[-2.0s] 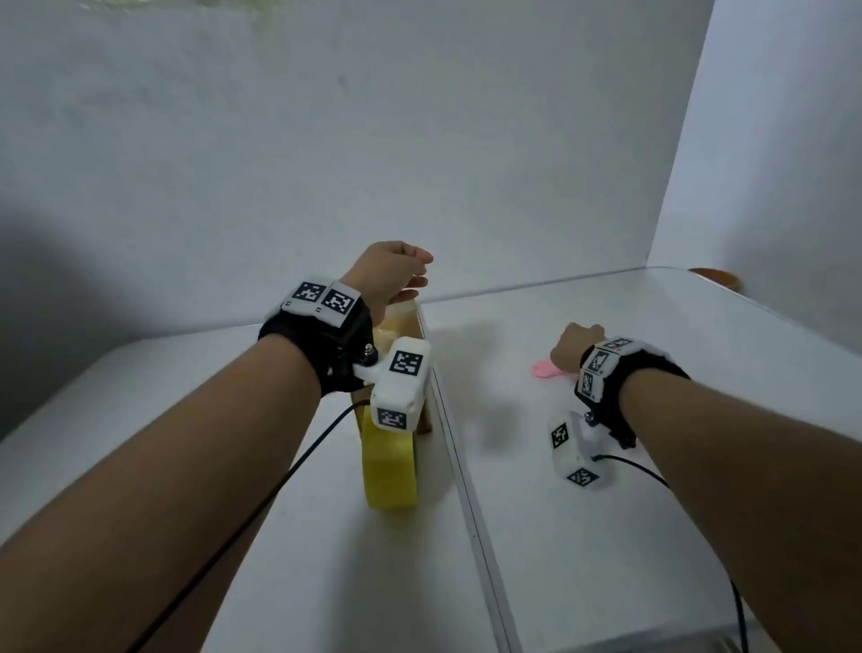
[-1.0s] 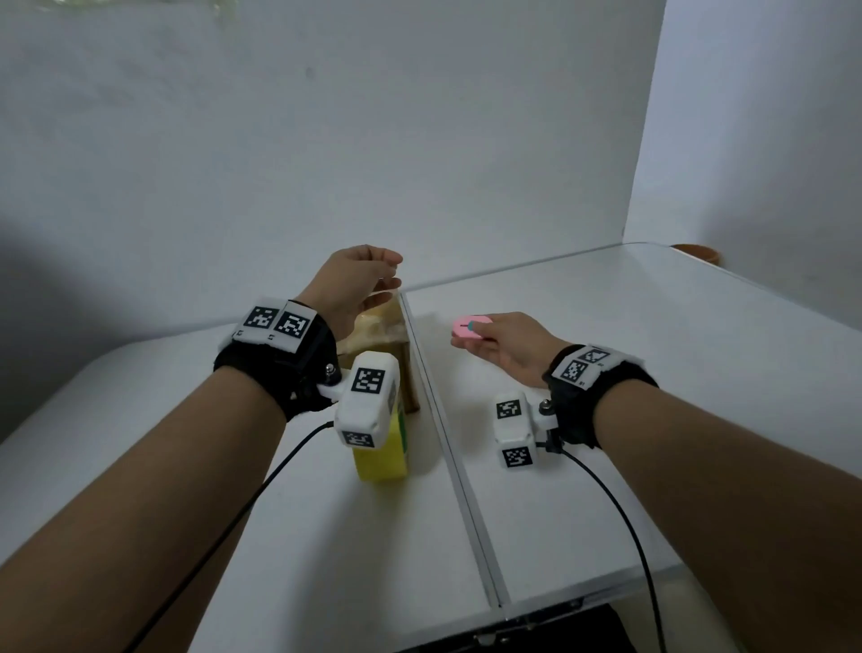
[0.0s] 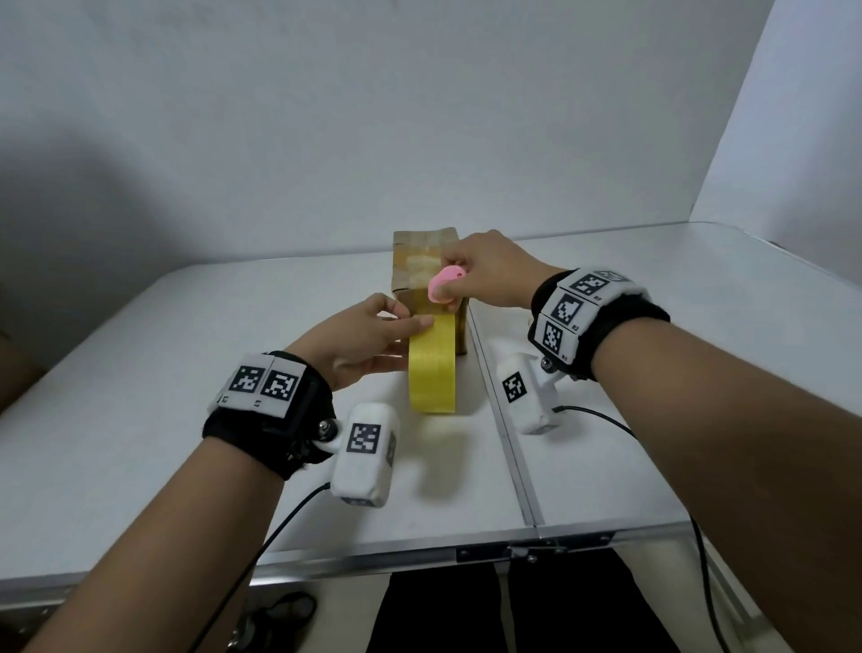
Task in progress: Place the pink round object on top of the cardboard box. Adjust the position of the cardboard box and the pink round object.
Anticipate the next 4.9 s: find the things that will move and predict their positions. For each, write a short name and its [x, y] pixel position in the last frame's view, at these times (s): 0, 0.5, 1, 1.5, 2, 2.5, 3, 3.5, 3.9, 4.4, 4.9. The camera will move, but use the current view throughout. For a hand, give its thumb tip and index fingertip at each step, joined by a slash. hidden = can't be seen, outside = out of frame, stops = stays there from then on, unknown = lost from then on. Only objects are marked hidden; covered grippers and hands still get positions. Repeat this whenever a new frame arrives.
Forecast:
pink oval cutter: [446, 283] [442, 288] [439, 291] [437, 294] [450, 283] [439, 267] [438, 260] [430, 250] [432, 257] stops
yellow tape roll: [432, 364] [433, 363] [433, 364] [432, 363] [431, 364] [427, 365] [376, 363] [354, 330] [374, 335] [377, 344] [378, 342]
left hand: [430, 319]/[408, 316] [434, 321]/[442, 316] [433, 322]/[440, 318] [431, 323]/[440, 317] [432, 321]/[441, 318] [434, 310]/[442, 315] [375, 307]/[385, 311] [369, 268]/[363, 288] [414, 267]/[377, 298] [413, 271]/[376, 312] [413, 271]/[379, 305]
right hand: [436, 295]/[454, 287] [437, 301]/[438, 299] [436, 301]/[439, 302] [437, 301]/[447, 306] [443, 296]/[464, 289] [431, 267]/[442, 264] [433, 260]/[441, 264] [426, 244]/[425, 244] [457, 237]/[459, 256] [437, 295]/[451, 280] [424, 317]/[442, 287]

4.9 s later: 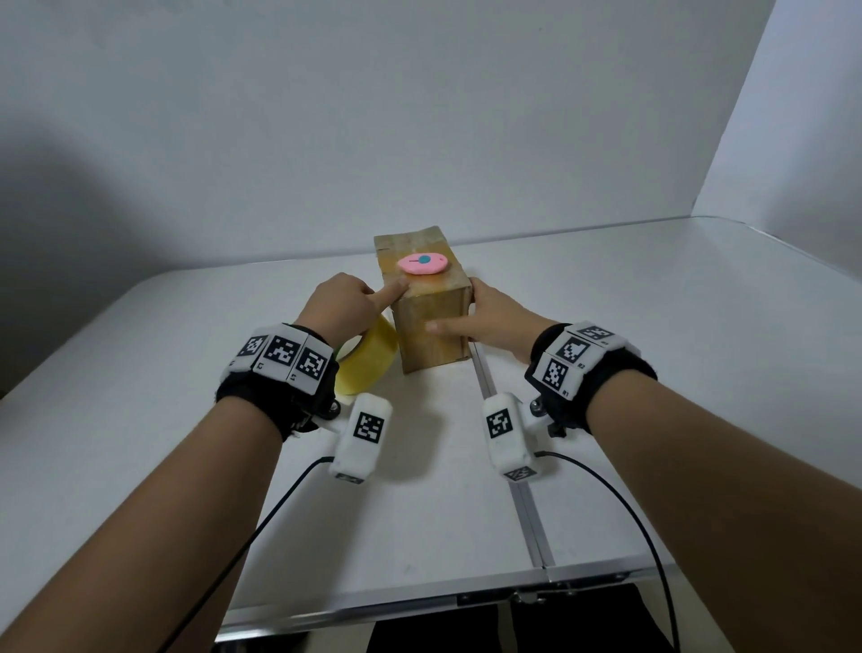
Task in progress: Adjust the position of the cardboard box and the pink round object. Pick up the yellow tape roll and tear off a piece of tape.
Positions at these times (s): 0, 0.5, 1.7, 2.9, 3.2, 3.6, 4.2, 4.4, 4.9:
yellow tape roll: [366, 358] [367, 357] [363, 360] [520, 365] [533, 356] [534, 356] [540, 352] [539, 354] [531, 355]
left hand: [403, 278]/[367, 314] [404, 278]/[367, 317] [391, 273]/[379, 305] [515, 312]/[513, 268] [531, 310]/[525, 267] [553, 314]/[530, 276] [548, 304]/[542, 301] [544, 301]/[535, 301] [537, 293]/[532, 302]
right hand: [416, 328]/[435, 293] [413, 321]/[451, 291] [448, 334]/[453, 303] [523, 282]/[519, 311] [548, 299]/[542, 302] [558, 292]/[556, 303] [601, 203]/[588, 215] [551, 278]/[554, 269] [523, 326]/[541, 301]

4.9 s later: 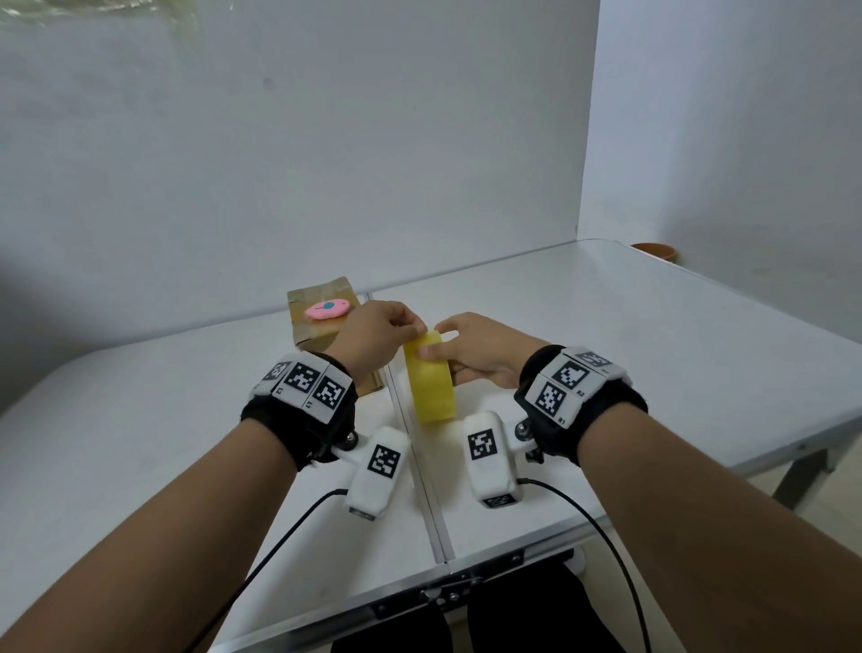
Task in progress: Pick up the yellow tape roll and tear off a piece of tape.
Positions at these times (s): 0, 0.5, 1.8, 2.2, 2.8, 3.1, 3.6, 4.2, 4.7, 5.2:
yellow tape roll: [430, 378] [430, 378] [431, 381] [431, 381] [432, 381] [433, 382] [432, 379] [443, 386] [496, 327] [510, 330]
left hand: [423, 324]/[422, 332] [424, 312]/[423, 321] [417, 324]/[401, 288] [420, 325]/[420, 321] [420, 322]/[421, 322] [422, 323]/[422, 329] [420, 331]/[415, 338] [403, 347]/[421, 342] [413, 313]/[430, 308] [390, 296]/[407, 293]
right hand: [415, 353]/[436, 330] [413, 351]/[435, 329] [436, 319]/[429, 318] [438, 318]/[437, 316] [437, 329]/[431, 323] [433, 325]/[432, 327] [426, 346]/[428, 358] [432, 341]/[433, 357] [499, 325]/[503, 326] [443, 301]/[459, 305]

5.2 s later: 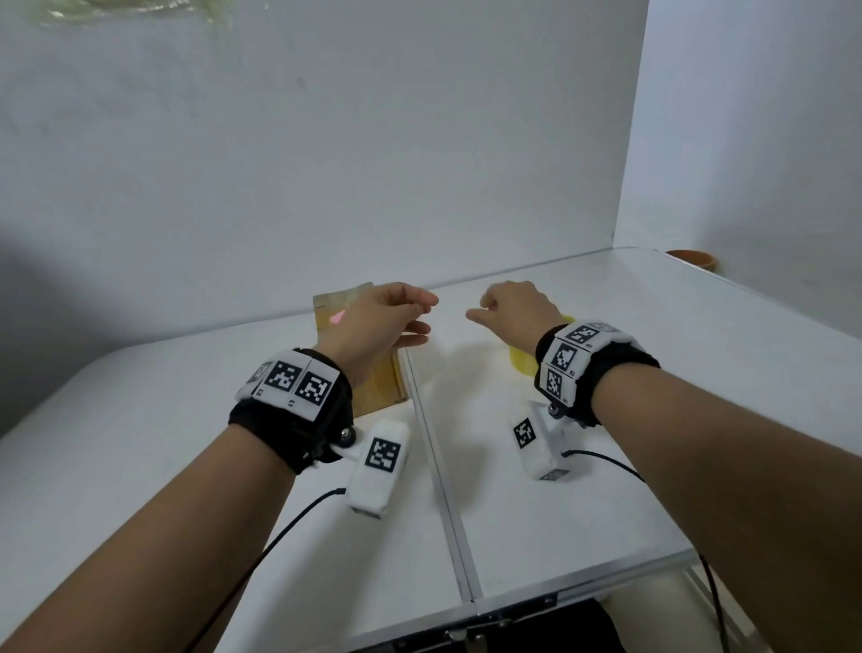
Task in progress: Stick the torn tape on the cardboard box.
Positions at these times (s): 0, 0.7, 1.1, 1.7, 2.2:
pink oval cutter: [337, 318] [319, 326] [375, 275] [573, 300] [551, 335]
left hand: [417, 307]/[435, 304] [278, 343]/[292, 333] [373, 279]/[393, 262] [521, 309]/[532, 293] [517, 329]/[529, 317]
right hand: [472, 312]/[488, 317] [327, 326]/[329, 317] [381, 274]/[390, 275] [551, 301]/[560, 300] [542, 338]/[538, 330]

